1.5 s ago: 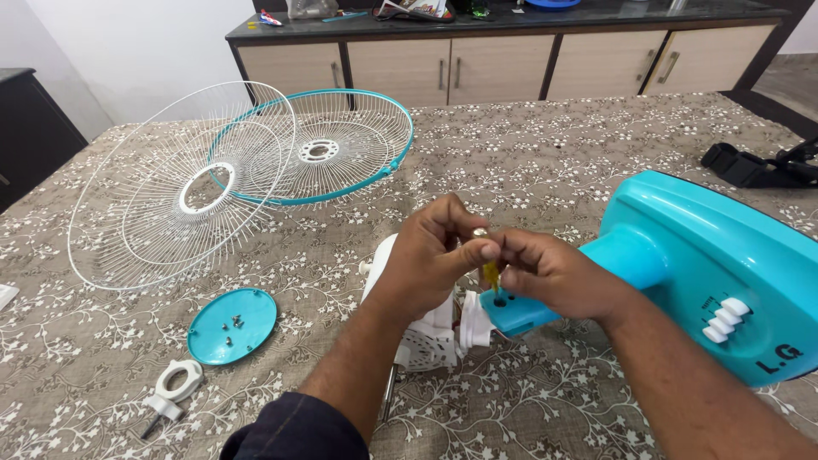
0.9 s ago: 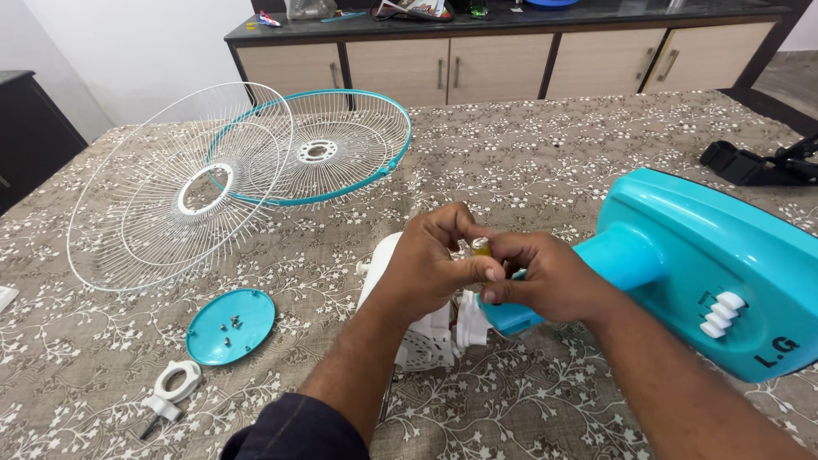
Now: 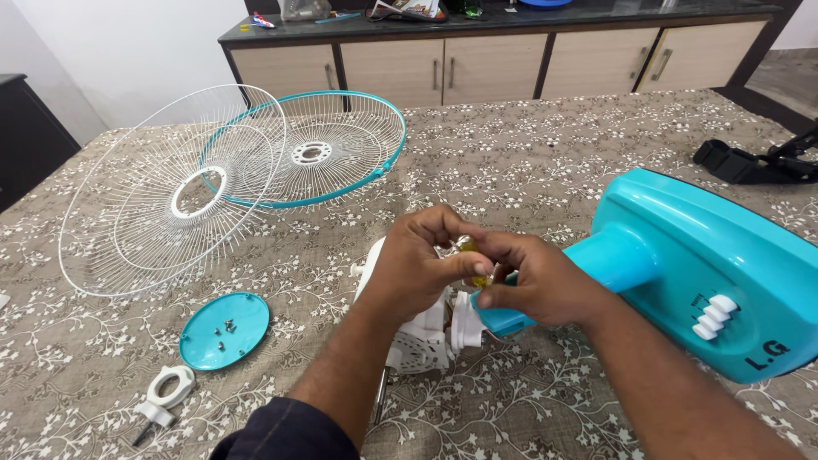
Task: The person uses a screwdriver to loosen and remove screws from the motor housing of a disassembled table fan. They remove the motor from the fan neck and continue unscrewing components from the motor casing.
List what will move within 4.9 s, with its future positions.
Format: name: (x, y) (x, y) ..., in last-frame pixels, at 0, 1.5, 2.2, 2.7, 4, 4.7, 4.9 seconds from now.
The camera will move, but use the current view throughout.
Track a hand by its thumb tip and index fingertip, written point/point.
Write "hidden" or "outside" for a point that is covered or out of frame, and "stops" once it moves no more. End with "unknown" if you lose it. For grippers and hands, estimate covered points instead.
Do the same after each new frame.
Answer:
yellow-handled screwdriver: (476, 262) (472, 263) (482, 261) (494, 255) (536, 350) (556, 370) (591, 351)
white fan motor housing: (409, 328) (409, 328) (409, 328) (409, 328) (390, 298) (391, 289) (400, 298)
left hand: (489, 260)/(480, 238) (492, 268)/(469, 250) (481, 267)/(490, 245) (484, 261)/(492, 233) (490, 316)/(492, 302) (477, 301)/(462, 294) (502, 379)/(485, 369)
right hand: (482, 290)/(472, 274) (483, 297)/(480, 287) (487, 290)/(478, 287) (490, 272)/(480, 273) (515, 349)/(504, 341) (530, 354)/(528, 354) (563, 337)/(563, 337)

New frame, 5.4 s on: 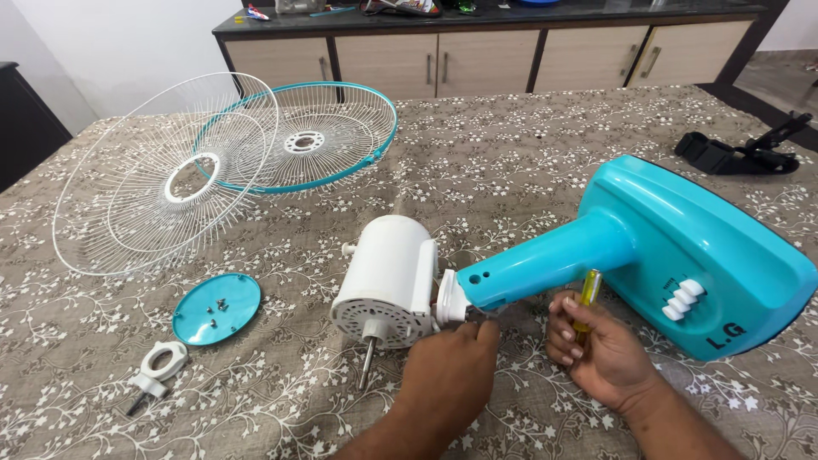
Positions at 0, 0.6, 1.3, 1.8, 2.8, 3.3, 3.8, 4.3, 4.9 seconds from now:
yellow-handled screwdriver: (584, 317) (586, 315) (460, 400) (424, 416) (481, 311) (495, 279) (552, 252) (559, 267) (501, 317)
turquoise fan base with neck: (649, 252) (649, 252) (649, 252) (649, 252) (649, 252) (641, 263) (686, 256) (693, 249) (679, 251)
left hand: (479, 355)/(481, 346) (484, 365)/(480, 359) (235, 364)/(232, 362) (237, 374)/(217, 342) (387, 373)/(321, 270) (377, 330)/(361, 279) (361, 325)/(338, 275) (360, 326)/(337, 275) (358, 332)/(332, 290)
right hand: (573, 300)/(559, 310) (576, 304)/(561, 314) (444, 397)/(457, 390) (409, 410)/(429, 402) (471, 357)/(483, 280) (509, 320)/(495, 262) (554, 290)/(552, 239) (561, 276)/(560, 241) (478, 313)/(483, 294)

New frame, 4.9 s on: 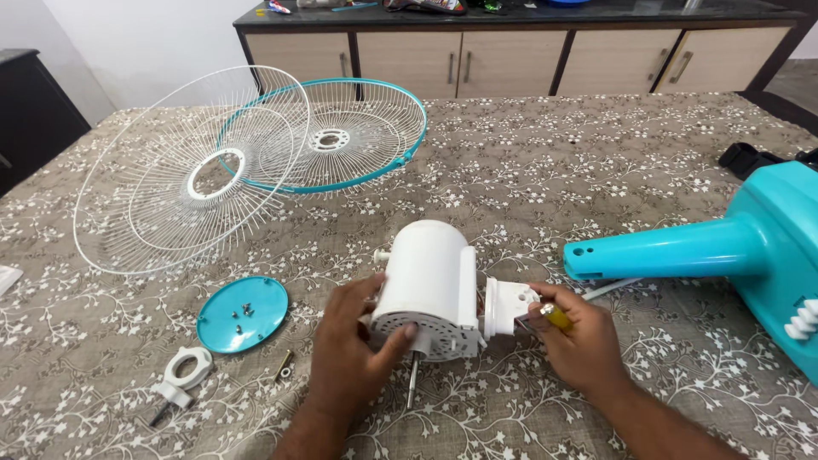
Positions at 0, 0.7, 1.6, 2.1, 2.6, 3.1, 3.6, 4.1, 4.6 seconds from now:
yellow-handled screwdriver: (555, 316) (565, 317) (568, 290) (577, 294) (594, 302) stops
white fan motor housing: (429, 289) (438, 286) (465, 280) (466, 282) (461, 266) (458, 268) (467, 281) stops
left hand: (414, 327)/(383, 284) (429, 333)/(391, 326) (438, 348)/(423, 324) (434, 340)/(428, 309) (463, 313)/(457, 284) (456, 324)/(453, 303) (447, 348)/(430, 323) (448, 351)/(427, 327) (450, 334)/(429, 327)
right hand: (527, 312)/(529, 293) (536, 310)/(535, 299) (562, 298)/(582, 273) (527, 306)/(536, 278) (474, 315)/(486, 281) (477, 322)/(485, 290) (493, 365)/(521, 316) (514, 329)/(531, 310) (531, 321)/(546, 313)

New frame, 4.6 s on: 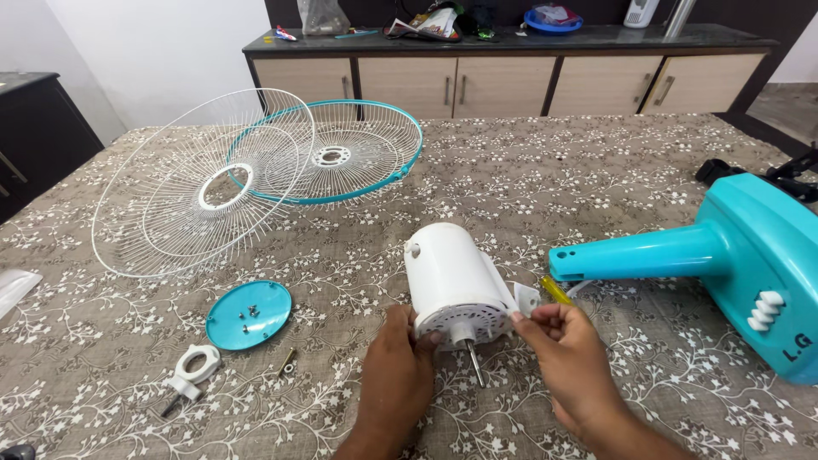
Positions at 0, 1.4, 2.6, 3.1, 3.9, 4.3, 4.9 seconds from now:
yellow-handled screwdriver: (557, 294) (557, 294) (572, 291) (546, 286) (474, 342) (501, 332) (495, 313)
white fan motor housing: (455, 284) (438, 276) (432, 262) (436, 261) (437, 270) (437, 257) (441, 250)
left hand: (438, 329)/(420, 323) (445, 323)/(412, 310) (419, 312)/(408, 308) (431, 314)/(414, 309) (434, 306)/(422, 317) (434, 278)/(423, 292) (434, 288)/(426, 295)
right hand: (515, 320)/(529, 314) (463, 301)/(465, 290) (561, 304)/(572, 284) (536, 286)/(549, 278) (491, 360)/(486, 340) (495, 357)/(501, 340) (495, 340)/(498, 331)

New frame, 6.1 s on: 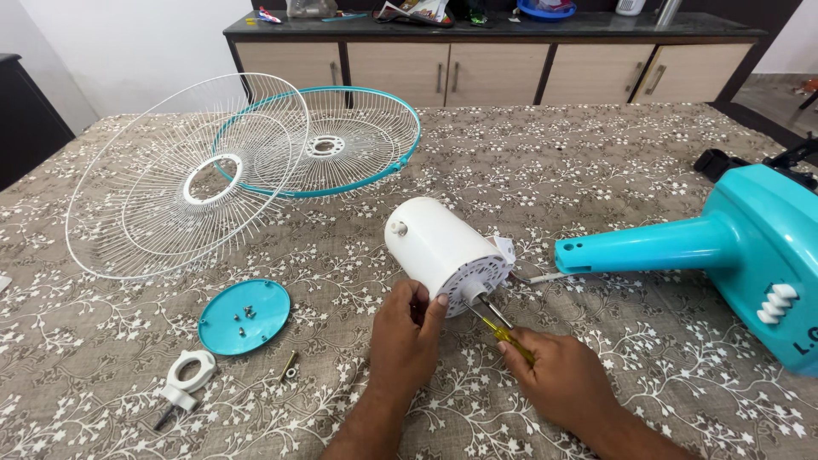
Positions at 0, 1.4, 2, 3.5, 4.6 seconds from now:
left hand: (442, 298)/(427, 308) (446, 305)/(428, 309) (537, 410)/(430, 301) (535, 391)/(432, 295) (451, 313)/(435, 301)
right hand: (504, 347)/(504, 337) (489, 341)/(505, 344) (513, 348)/(499, 333) (512, 330)/(491, 332) (507, 336)/(513, 335)

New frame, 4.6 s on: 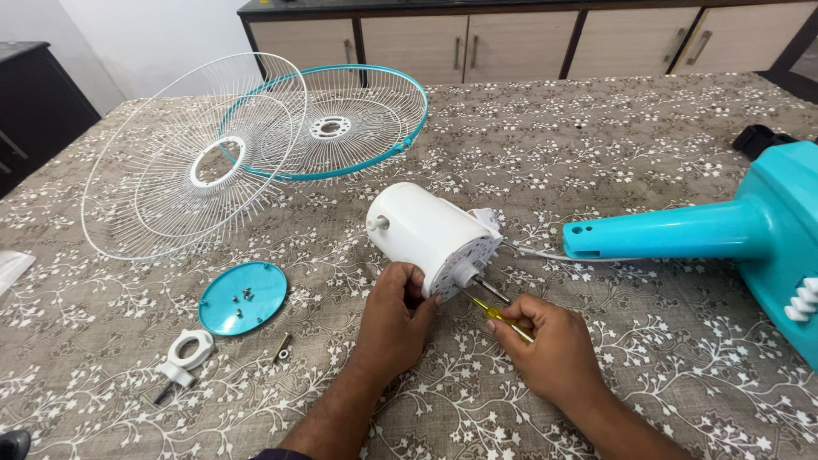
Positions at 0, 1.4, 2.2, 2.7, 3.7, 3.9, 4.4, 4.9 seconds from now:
right hand: (495, 324)/(502, 324) (497, 321)/(525, 308) (494, 315)/(520, 294) (495, 319)/(524, 298) (494, 319)/(521, 296) (502, 312)/(519, 297) (497, 317)/(522, 296) (488, 330)/(513, 293)

